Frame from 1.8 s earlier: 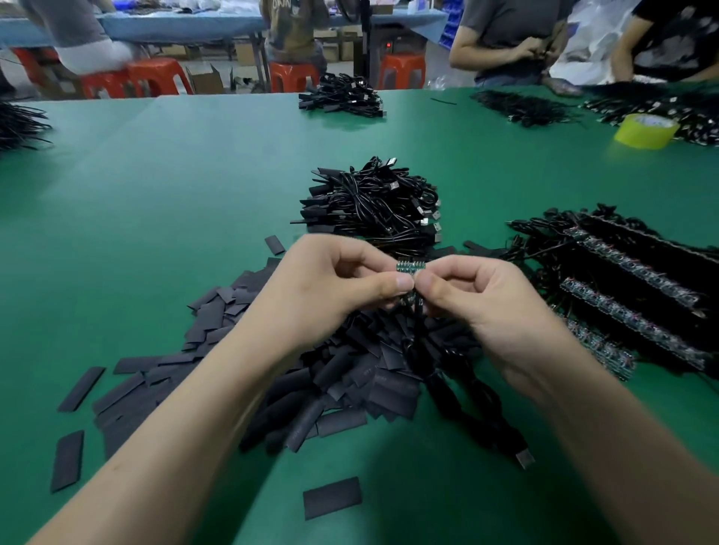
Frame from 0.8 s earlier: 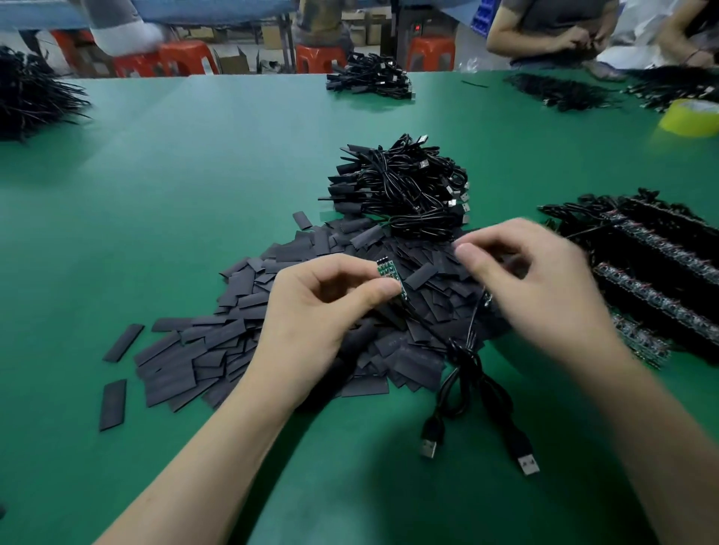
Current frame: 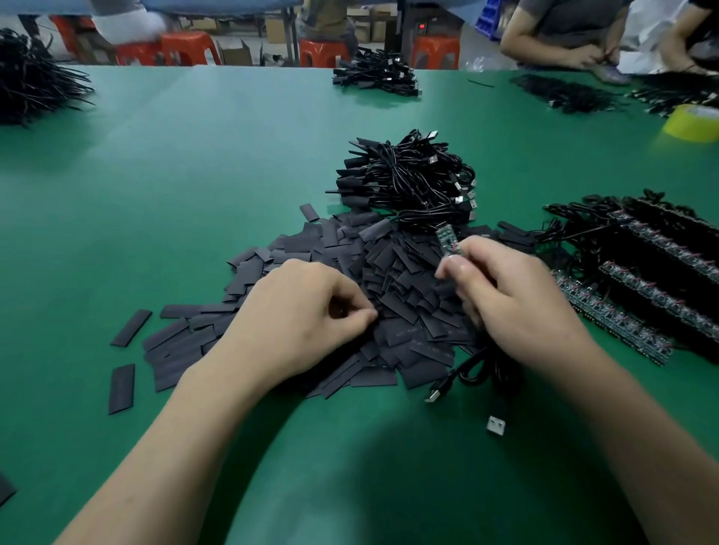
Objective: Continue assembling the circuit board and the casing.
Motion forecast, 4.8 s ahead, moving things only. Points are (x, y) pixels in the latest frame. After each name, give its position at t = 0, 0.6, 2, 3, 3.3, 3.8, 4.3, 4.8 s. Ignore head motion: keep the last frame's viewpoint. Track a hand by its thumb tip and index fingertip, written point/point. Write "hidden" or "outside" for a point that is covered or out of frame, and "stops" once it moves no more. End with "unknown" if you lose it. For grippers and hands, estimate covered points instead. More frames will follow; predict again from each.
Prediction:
black USB cable with small circuit board: (494, 354) (496, 372) (415, 293) (413, 303) (412, 309) (414, 305) (410, 287) (412, 290)
left hand: (376, 311)/(372, 313) (408, 301)/(408, 275) (388, 295)/(390, 274) (390, 306)/(393, 283) (391, 309)/(396, 289) (399, 311)/(407, 290) (392, 294)/(396, 274) (395, 294)/(398, 274)
right hand: (449, 257)/(445, 281) (416, 273)/(409, 296) (422, 290)/(455, 322) (421, 300)/(443, 331) (419, 305)/(443, 334) (418, 296)/(419, 307) (427, 285)/(420, 284) (425, 287)/(422, 284)

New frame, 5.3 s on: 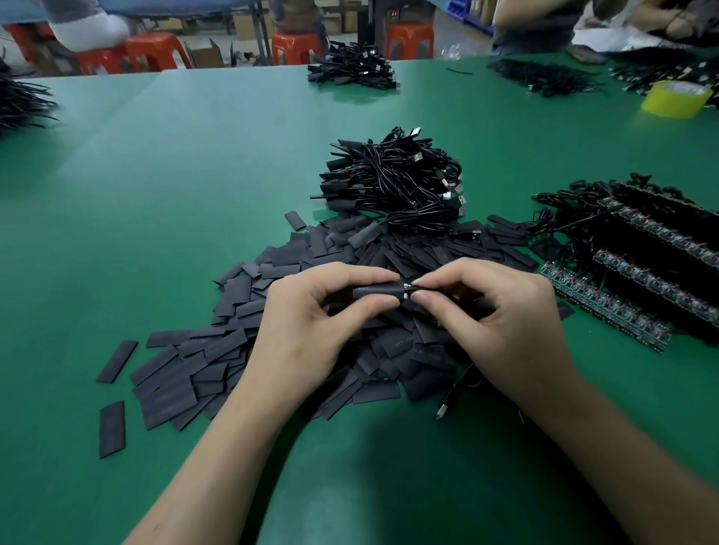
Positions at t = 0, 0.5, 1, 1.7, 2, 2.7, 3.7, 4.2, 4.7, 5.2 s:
black USB cable with small circuit board: (409, 290) (411, 294) (420, 282) (412, 285) (414, 287) (517, 316) hidden hidden hidden hidden
black USB cable with small circuit board: (466, 379) (466, 379) (466, 379) (466, 379) (466, 379) (466, 379) (490, 347) (471, 321) (504, 395) (505, 407)
flat black sleeve casing: (379, 291) (384, 295) (395, 273) (388, 274) (393, 277) (468, 177) hidden hidden hidden hidden
flat black sleeve casing: hidden hidden hidden hidden hidden hidden hidden hidden (347, 316) (383, 296)
left hand: (390, 300)/(393, 277) (395, 303)/(398, 280) (383, 282)/(374, 265) (364, 265)/(365, 255) (372, 272)/(373, 254) (352, 262)/(365, 250) (373, 279)/(383, 268) (352, 284)/(357, 275) (359, 319)/(360, 294) (391, 307)/(387, 285)
right hand: (423, 292)/(423, 289) (420, 297)/(424, 294) (426, 285)/(432, 286) (421, 292)/(419, 289) (421, 290)/(421, 297) (483, 204)/(476, 216) (487, 268)/(523, 284) (478, 216)/(483, 220) (431, 258)/(423, 274) (396, 301)/(407, 319)

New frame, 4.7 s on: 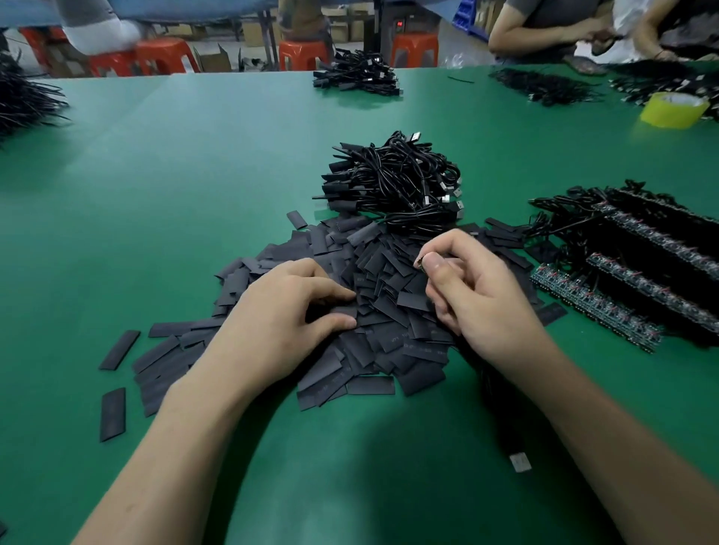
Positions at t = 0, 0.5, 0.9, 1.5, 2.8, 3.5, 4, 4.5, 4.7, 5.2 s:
black USB cable with small circuit board: (490, 382) (488, 396) (486, 394) (471, 368) (482, 383) (468, 366) (467, 358) (469, 362) (470, 362) (463, 360)
flat black sleeve casing: (344, 311) (379, 290) (380, 291) (362, 283) (379, 310) (377, 299) (377, 293) (379, 299) (378, 290) (381, 270)
left hand: (356, 315)/(358, 291) (387, 302)/(383, 280) (387, 302)/(385, 272) (371, 292)/(367, 274) (390, 319)/(395, 296) (385, 308)/(387, 287) (382, 298)/(384, 278) (385, 305)/(386, 285) (384, 300)/(383, 272) (370, 278)/(365, 254)
right hand: (426, 255)/(419, 271) (392, 297)/(402, 314) (398, 290)/(397, 307) (408, 284)/(400, 280) (400, 306)/(406, 304) (399, 303)/(405, 310) (409, 293)/(408, 306) (405, 299)/(406, 311) (407, 291)/(406, 299) (408, 279)/(407, 287)

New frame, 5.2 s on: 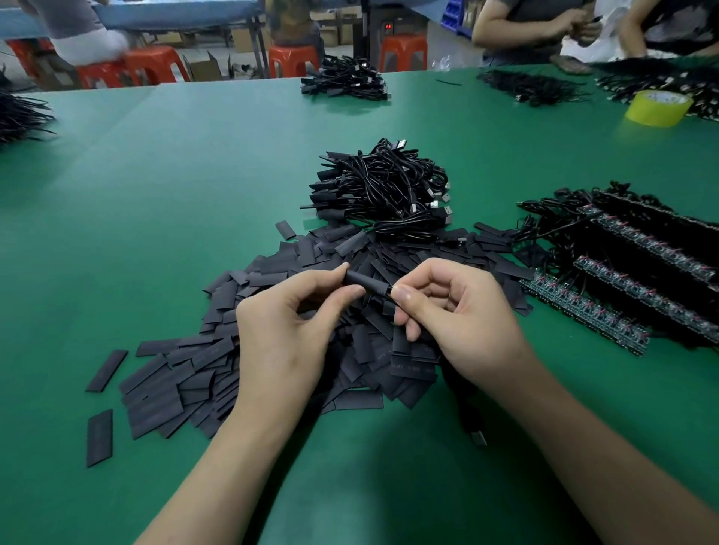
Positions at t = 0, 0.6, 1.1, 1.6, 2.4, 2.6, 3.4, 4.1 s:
black USB cable with small circuit board: (452, 371) (447, 369) (437, 369) (437, 379) (435, 367) (434, 369) (427, 328) (387, 177)
flat black sleeve casing: (367, 282) (370, 279) (369, 274) (368, 281) (367, 277) (365, 281) (330, 253) hidden
left hand: (357, 290)/(350, 267) (351, 281)/(350, 270) (373, 292)/(352, 259) (375, 300)/(362, 265) (349, 281)/(345, 262) (349, 281)/(346, 265) (314, 260)/(313, 246) (362, 284)/(367, 271)
right hand: (394, 291)/(393, 299) (399, 287)/(395, 294) (393, 292)/(383, 287) (385, 302)/(378, 299) (391, 292)/(382, 288) (390, 292)/(377, 285) (401, 289)/(398, 290) (377, 180)/(384, 158)

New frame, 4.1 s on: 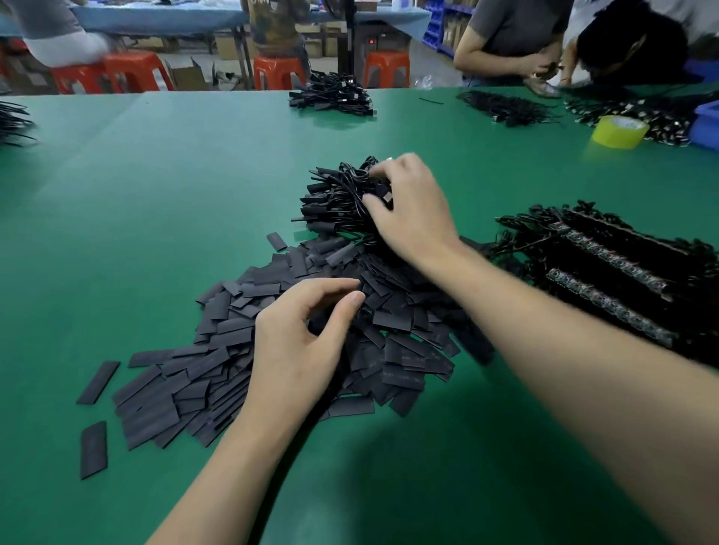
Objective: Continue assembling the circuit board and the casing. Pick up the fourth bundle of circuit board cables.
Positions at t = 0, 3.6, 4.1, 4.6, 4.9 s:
circuit board strip with bundled cables: (629, 230) hidden hidden (385, 377) (394, 380)

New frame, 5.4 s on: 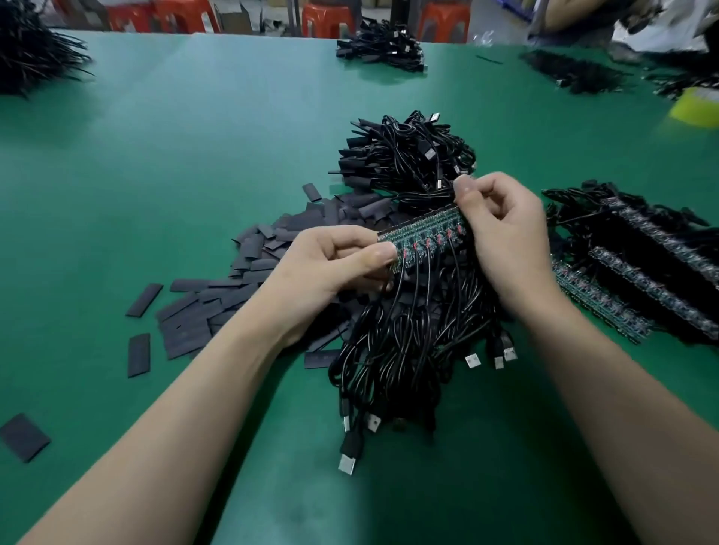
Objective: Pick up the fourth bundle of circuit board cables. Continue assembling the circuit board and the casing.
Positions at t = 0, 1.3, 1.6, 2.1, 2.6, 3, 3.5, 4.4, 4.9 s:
circuit board strip with bundled cables: (425, 298) (428, 331) (487, 335) (510, 383) stops
black USB cable with small circuit board: hidden (364, 336) (335, 307) (347, 308) (432, 197) (427, 230) (429, 229) (404, 256) (399, 263)
left hand: (400, 249)/(397, 260) (405, 268)/(404, 270) (342, 227)/(361, 228) (373, 230)/(371, 234) (368, 264)/(354, 244) (385, 263)/(386, 240) (392, 268)/(388, 247) (378, 260)/(376, 241) (379, 264)/(379, 248)
right hand: (463, 174)/(459, 207) (406, 249)/(404, 264) (481, 242)/(487, 266) (362, 254)/(363, 271) (439, 212)/(433, 247) (413, 240)/(406, 264) (408, 248)/(408, 269) (415, 250)/(420, 288) (407, 258)/(415, 296)

